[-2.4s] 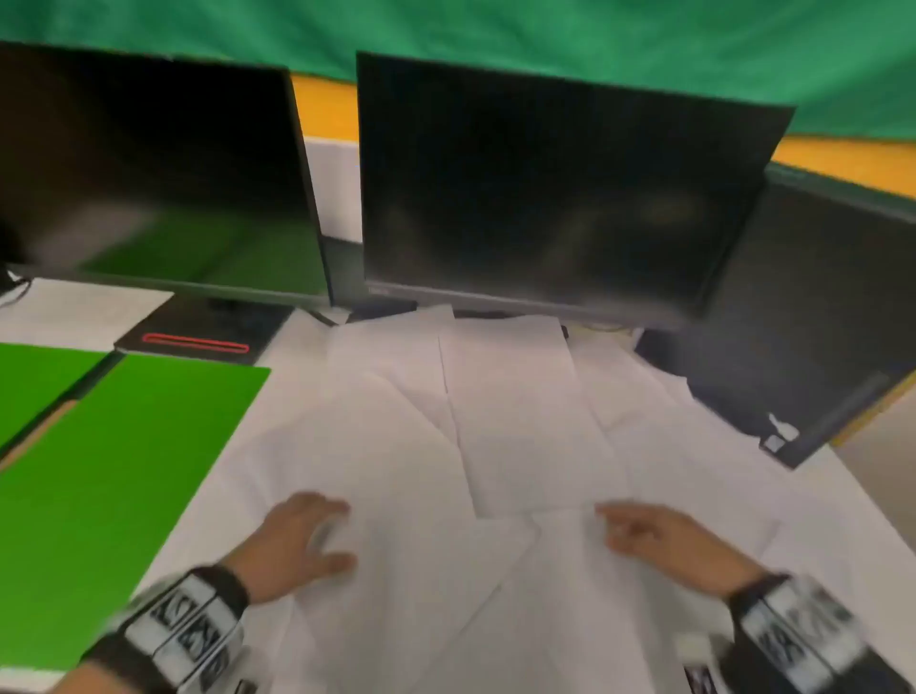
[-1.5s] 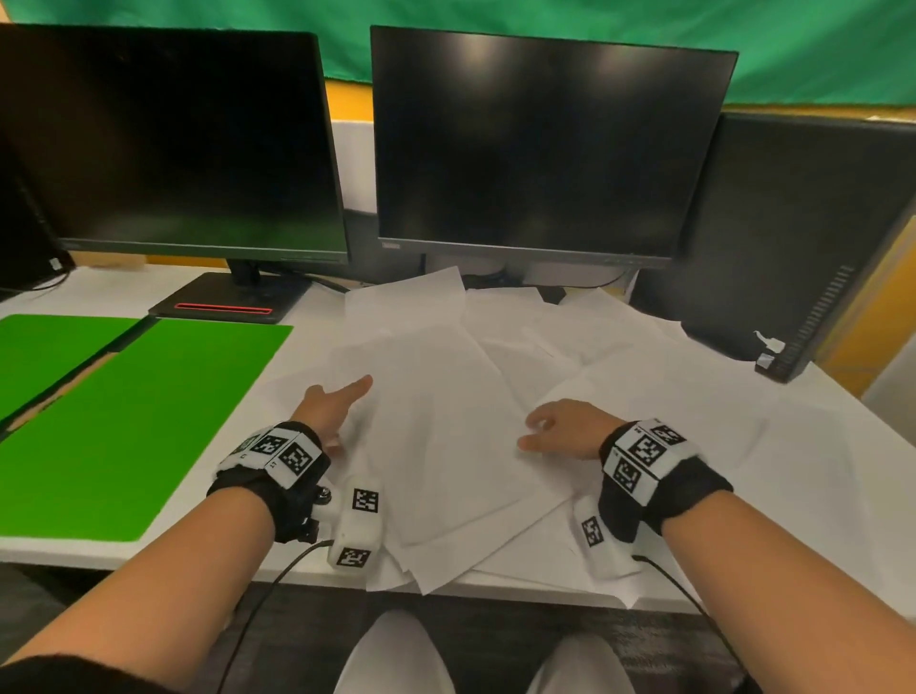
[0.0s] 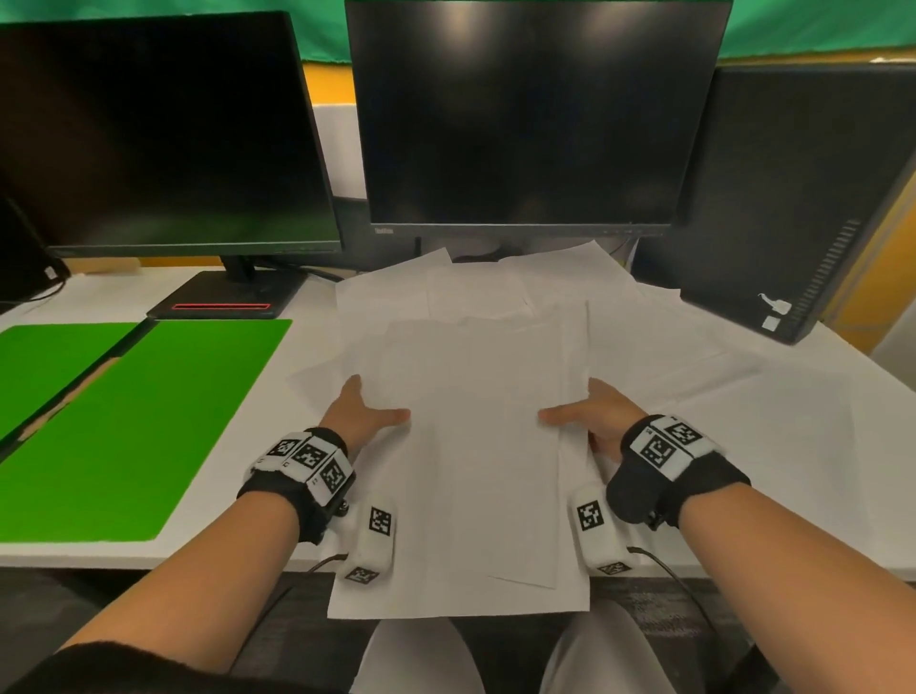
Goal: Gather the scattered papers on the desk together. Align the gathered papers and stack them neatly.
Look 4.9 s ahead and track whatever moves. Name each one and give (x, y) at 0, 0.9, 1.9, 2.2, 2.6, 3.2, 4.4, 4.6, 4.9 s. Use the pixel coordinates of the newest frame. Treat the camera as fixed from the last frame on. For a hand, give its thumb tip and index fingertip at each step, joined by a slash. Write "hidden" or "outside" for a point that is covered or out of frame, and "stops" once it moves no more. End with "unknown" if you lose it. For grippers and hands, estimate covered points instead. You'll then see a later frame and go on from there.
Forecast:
stack of white paper sheets: (465, 451) (484, 388) (454, 265) (416, 260) (373, 434) (406, 434) (416, 434) (417, 434) (434, 431)
left hand: (403, 414)/(351, 382) (399, 373)/(347, 364) (406, 302)/(392, 257) (358, 282)/(338, 253) (299, 413)/(275, 424) (336, 414)/(296, 396) (346, 419)/(319, 405) (343, 411)/(318, 395) (368, 403)/(344, 384)
right hand: (536, 418)/(544, 396) (537, 383)/(537, 361) (504, 237)/(530, 200) (493, 301)/(512, 258) (515, 412)/(546, 393) (571, 400)/(626, 380) (684, 364)/(683, 365) (709, 357)/(716, 335) (651, 408)/(677, 373)

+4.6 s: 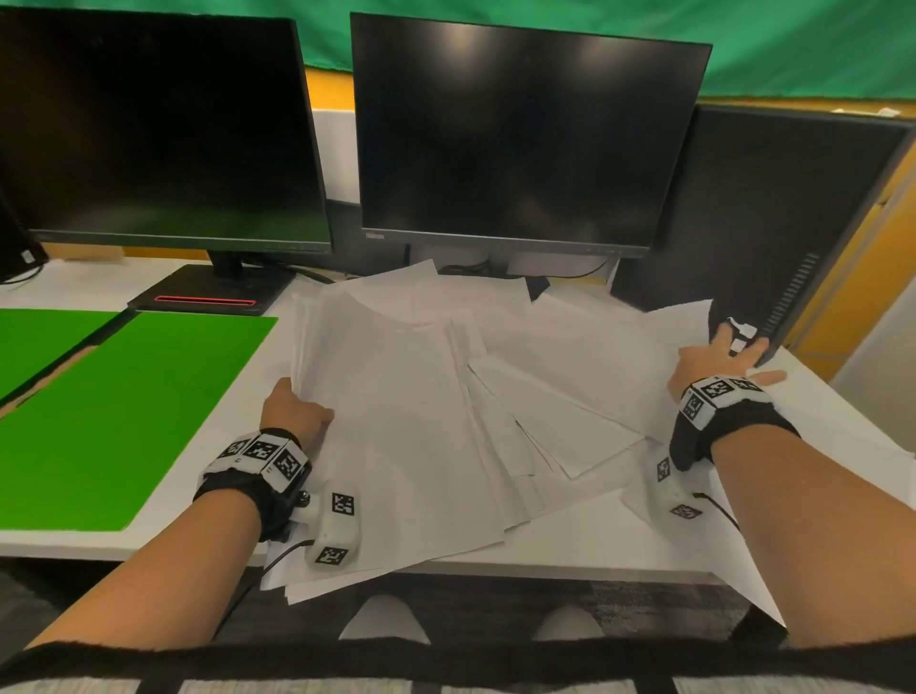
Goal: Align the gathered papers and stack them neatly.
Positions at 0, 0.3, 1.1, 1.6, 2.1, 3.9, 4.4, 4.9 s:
stack of white paper sheets: (398, 436) (414, 434) (404, 408) (428, 381) (447, 408) (438, 436) (444, 453) (447, 423)
left hand: (325, 411)/(301, 394) (351, 403)/(328, 384) (349, 391)/(327, 376) (383, 370)/(366, 350) (392, 390)/(380, 368) (381, 413)/(362, 403) (375, 400)/(358, 408) (386, 389)/(387, 399)
right hand: (680, 374)/(688, 354) (624, 421)/(650, 388) (692, 398)/(677, 392) (702, 405)/(694, 403) (654, 425)/(666, 392) (658, 317)/(666, 300) (603, 263)/(603, 233) (507, 395)/(522, 356)

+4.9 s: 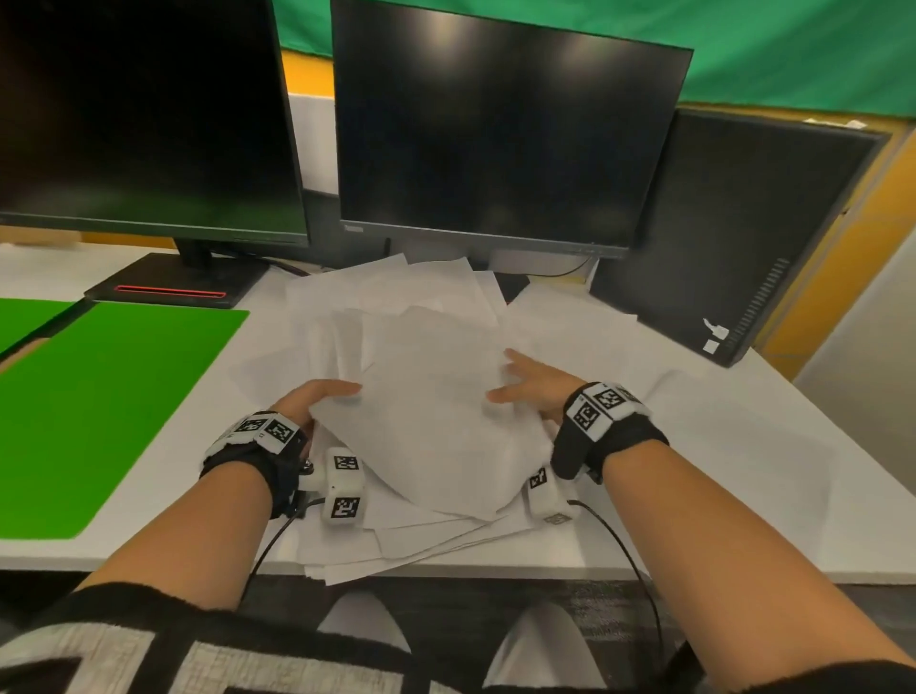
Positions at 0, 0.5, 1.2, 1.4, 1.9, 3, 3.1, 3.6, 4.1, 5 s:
stack of white paper sheets: (426, 422) (438, 420) (443, 422) (443, 420) (434, 418) (442, 429) stops
left hand: (364, 387)/(364, 397) (361, 427)/(345, 411) (367, 429)/(355, 406) (366, 428)/(353, 406) (366, 425)/(346, 407) (313, 329)/(358, 373) (321, 333)/(365, 371) (363, 377)/(362, 391) (353, 404)/(330, 406) (378, 420)/(351, 408)
right hand: (488, 394)/(503, 354) (687, 490)/(681, 444) (589, 415)/(630, 405) (579, 410)/(615, 399) (661, 264)/(689, 241) (526, 401)/(545, 410) (500, 405)/(533, 397) (579, 376)/(586, 378) (542, 380)/(569, 385) (501, 391)/(555, 370)

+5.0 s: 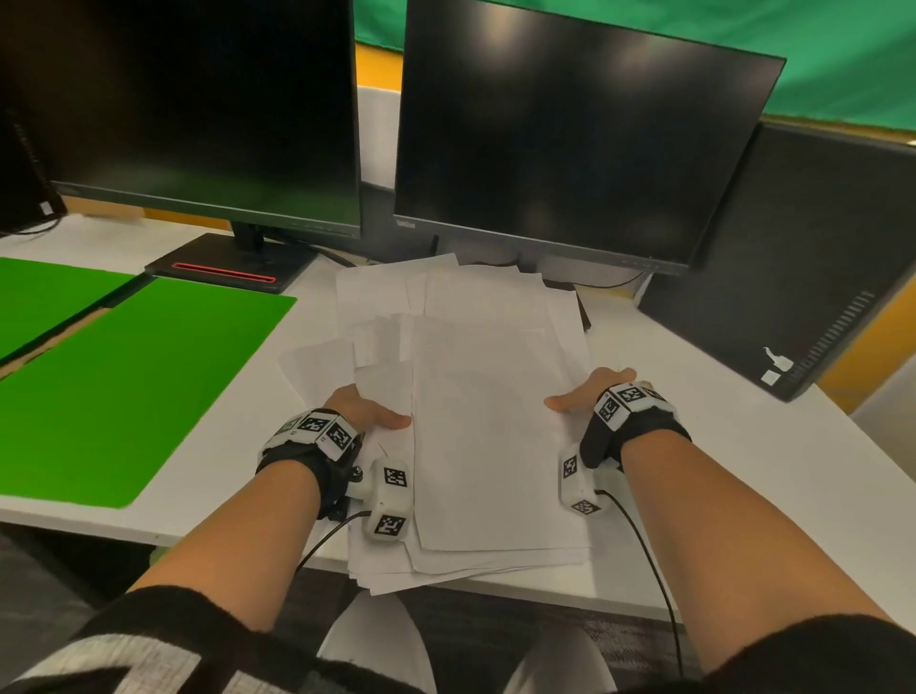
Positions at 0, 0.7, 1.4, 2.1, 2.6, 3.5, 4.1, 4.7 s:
stack of white paper sheets: (479, 429) (490, 429) (486, 429) (474, 410) (509, 165) (485, 242) (366, 323) (377, 416)
left hand: (420, 422)/(390, 404) (401, 401)/(372, 399) (413, 432)/(391, 427) (400, 412)/(393, 370) (426, 253)/(413, 207) (431, 265)/(392, 238) (308, 325)/(284, 320) (308, 413)/(283, 406)
right hand: (544, 404)/(600, 386) (602, 410)/(625, 419) (555, 414)/(586, 403) (552, 377)/(615, 352) (601, 218)/(646, 177) (546, 243)/(583, 229) (530, 354)/(559, 348) (480, 426)/(518, 402)

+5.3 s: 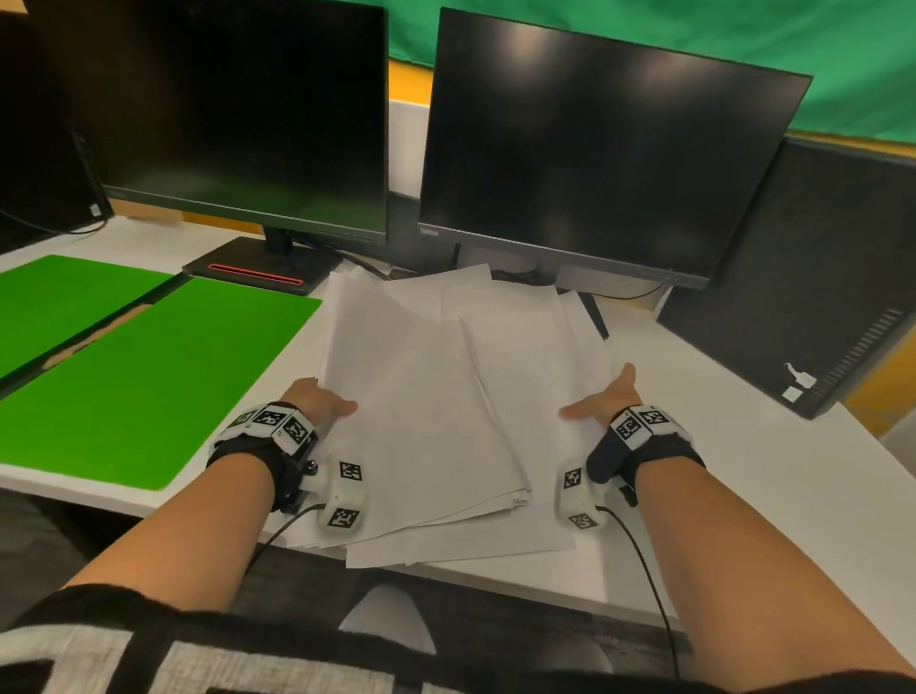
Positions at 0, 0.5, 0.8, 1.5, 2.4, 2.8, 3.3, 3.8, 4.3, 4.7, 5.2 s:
stack of white paper sheets: (415, 415) (435, 416) (443, 416) (446, 413) (445, 426) (470, 429) (488, 416) (468, 445) (511, 267) (554, 170) (534, 274)
left hand: (357, 406)/(317, 394) (382, 404)/(339, 398) (390, 410)/(353, 402) (384, 421)/(364, 417) (349, 428)/(331, 415) (398, 427)/(369, 418) (412, 417)/(370, 412) (422, 413)/(385, 407) (438, 309)/(431, 271) (494, 228)/(470, 177) (472, 265)/(450, 242)
right hand: (563, 415)/(621, 375) (661, 361)/(676, 353) (739, 250)/(768, 227) (513, 381)/(533, 401) (537, 409)/(556, 391) (732, 226)/(740, 192) (594, 359)/(609, 344) (505, 468)/(509, 402) (571, 314)/(586, 291) (623, 217)/(654, 189) (579, 282)/(596, 267)

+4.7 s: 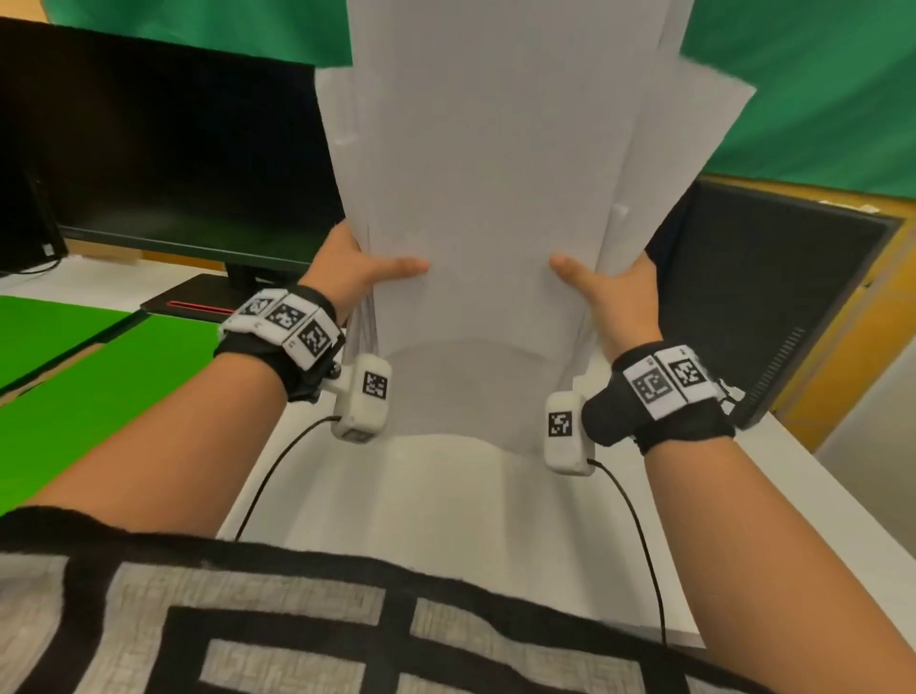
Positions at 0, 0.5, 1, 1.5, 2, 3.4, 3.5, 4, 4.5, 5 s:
stack of white paper sheets: (490, 215) (480, 306) (480, 307) (474, 316) (466, 316) (475, 316) (471, 320) (482, 321) (471, 367) (475, 345)
left hand: (437, 266)/(416, 220) (423, 298)/(403, 277) (439, 232)/(361, 159) (442, 211)/(399, 139) (420, 188)/(389, 149) (422, 273)/(414, 264) (393, 282)/(395, 276) (385, 301)/(386, 293) (375, 338)/(355, 308) (431, 301)/(368, 195)
right hand: (551, 255)/(578, 230) (520, 311)/(536, 298) (554, 227)/(649, 165) (551, 207)/(568, 173) (553, 202)/(570, 166) (515, 263)/(525, 260) (556, 268)/(595, 211) (575, 335)/(579, 328) (579, 342)/(590, 330) (562, 228)/(556, 228)

